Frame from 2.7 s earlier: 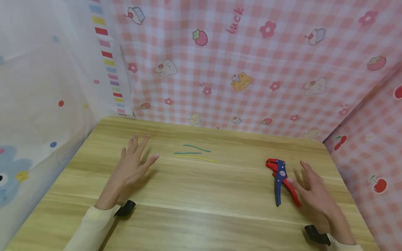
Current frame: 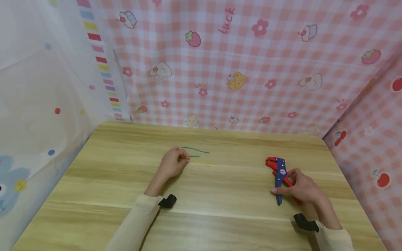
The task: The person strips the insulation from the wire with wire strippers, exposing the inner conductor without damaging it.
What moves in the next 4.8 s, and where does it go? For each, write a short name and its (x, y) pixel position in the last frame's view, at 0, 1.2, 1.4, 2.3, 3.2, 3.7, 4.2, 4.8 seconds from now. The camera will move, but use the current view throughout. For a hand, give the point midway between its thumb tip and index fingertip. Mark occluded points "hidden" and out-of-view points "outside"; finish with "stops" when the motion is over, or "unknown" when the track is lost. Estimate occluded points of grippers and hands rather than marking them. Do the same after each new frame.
red and blue wire stripper: (281, 172) (281, 172) (280, 171) (275, 169) (269, 166) (267, 165) (259, 165) (252, 164)
yellow wire: (195, 162) (197, 164) (197, 161) (198, 160) (199, 158) (200, 157) (200, 155) (201, 153)
left hand: (189, 159) (187, 161) (189, 160) (189, 160) (192, 158) (192, 157) (194, 155) (195, 153)
right hand: (276, 179) (274, 181) (273, 181) (266, 180) (254, 172) (250, 174) (243, 172) (236, 171)

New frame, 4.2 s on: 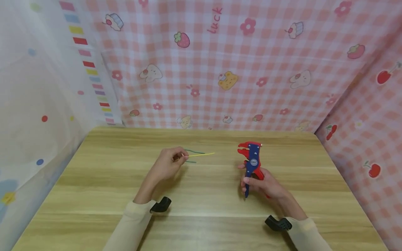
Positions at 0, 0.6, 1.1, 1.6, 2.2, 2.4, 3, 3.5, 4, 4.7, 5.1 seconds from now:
red and blue wire stripper: (253, 162) (247, 162) (244, 156) (239, 153) (236, 153) (237, 154) (236, 155) (233, 155) stops
yellow wire: (195, 155) (195, 154) (193, 147) (195, 141) (198, 141) stops
left hand: (188, 156) (190, 155) (188, 148) (189, 143) (192, 142) stops
right hand: (238, 171) (231, 170) (229, 165) (225, 163) (223, 164) (223, 164) (223, 167) (221, 167) (219, 168) stops

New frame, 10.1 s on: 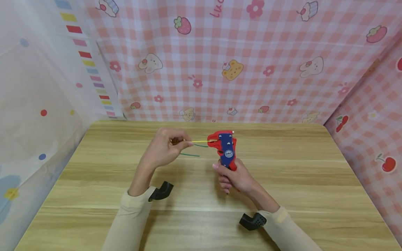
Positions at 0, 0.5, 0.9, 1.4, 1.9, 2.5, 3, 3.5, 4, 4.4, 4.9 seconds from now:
red and blue wire stripper: (228, 154) (227, 154) (227, 155) (227, 155) (227, 155) (228, 153) (228, 152) (262, 138) stops
yellow wire: (197, 142) (195, 142) (194, 142) (194, 142) (194, 142) (193, 142) (193, 142) (163, 134) (177, 138) (181, 140) (181, 149)
right hand: (214, 166) (214, 167) (213, 168) (213, 168) (215, 167) (217, 168) (219, 167) (243, 151) stops

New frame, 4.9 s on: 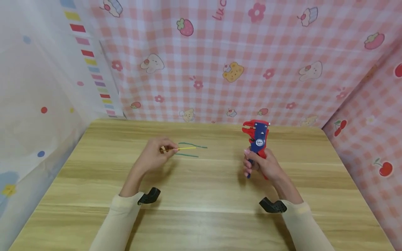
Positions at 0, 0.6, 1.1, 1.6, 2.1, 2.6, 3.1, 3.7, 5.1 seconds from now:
red and blue wire stripper: (259, 142) (260, 145) (261, 146) (259, 147) (262, 146) (263, 146) (261, 147) (259, 148) (253, 152)
yellow wire: (181, 149) (183, 157) (182, 161) (185, 162) (185, 162) (186, 164) (189, 165) stops
left hand: (178, 150) (180, 157) (181, 162) (182, 164) (182, 163) (182, 160) (184, 154) (188, 154) (187, 153)
right hand: (243, 153) (243, 155) (244, 155) (243, 157) (245, 156) (246, 155) (246, 156) (243, 158) (238, 161)

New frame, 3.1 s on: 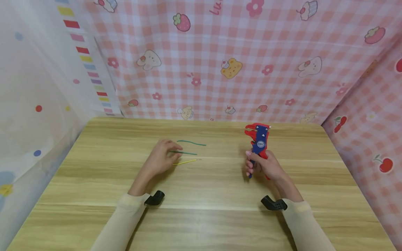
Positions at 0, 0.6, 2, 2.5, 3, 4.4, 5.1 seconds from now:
red and blue wire stripper: (260, 144) (258, 145) (252, 149) (250, 149) (250, 149) (240, 154) (235, 156)
short green wire: (183, 153) (185, 153) (187, 152) (189, 150) (191, 146) (199, 143) (204, 145)
left hand: (182, 152) (186, 152) (186, 151) (187, 148) (189, 145) (197, 144) (201, 146)
right hand: (244, 153) (242, 155) (237, 159) (236, 159) (234, 160) (225, 166) (220, 169)

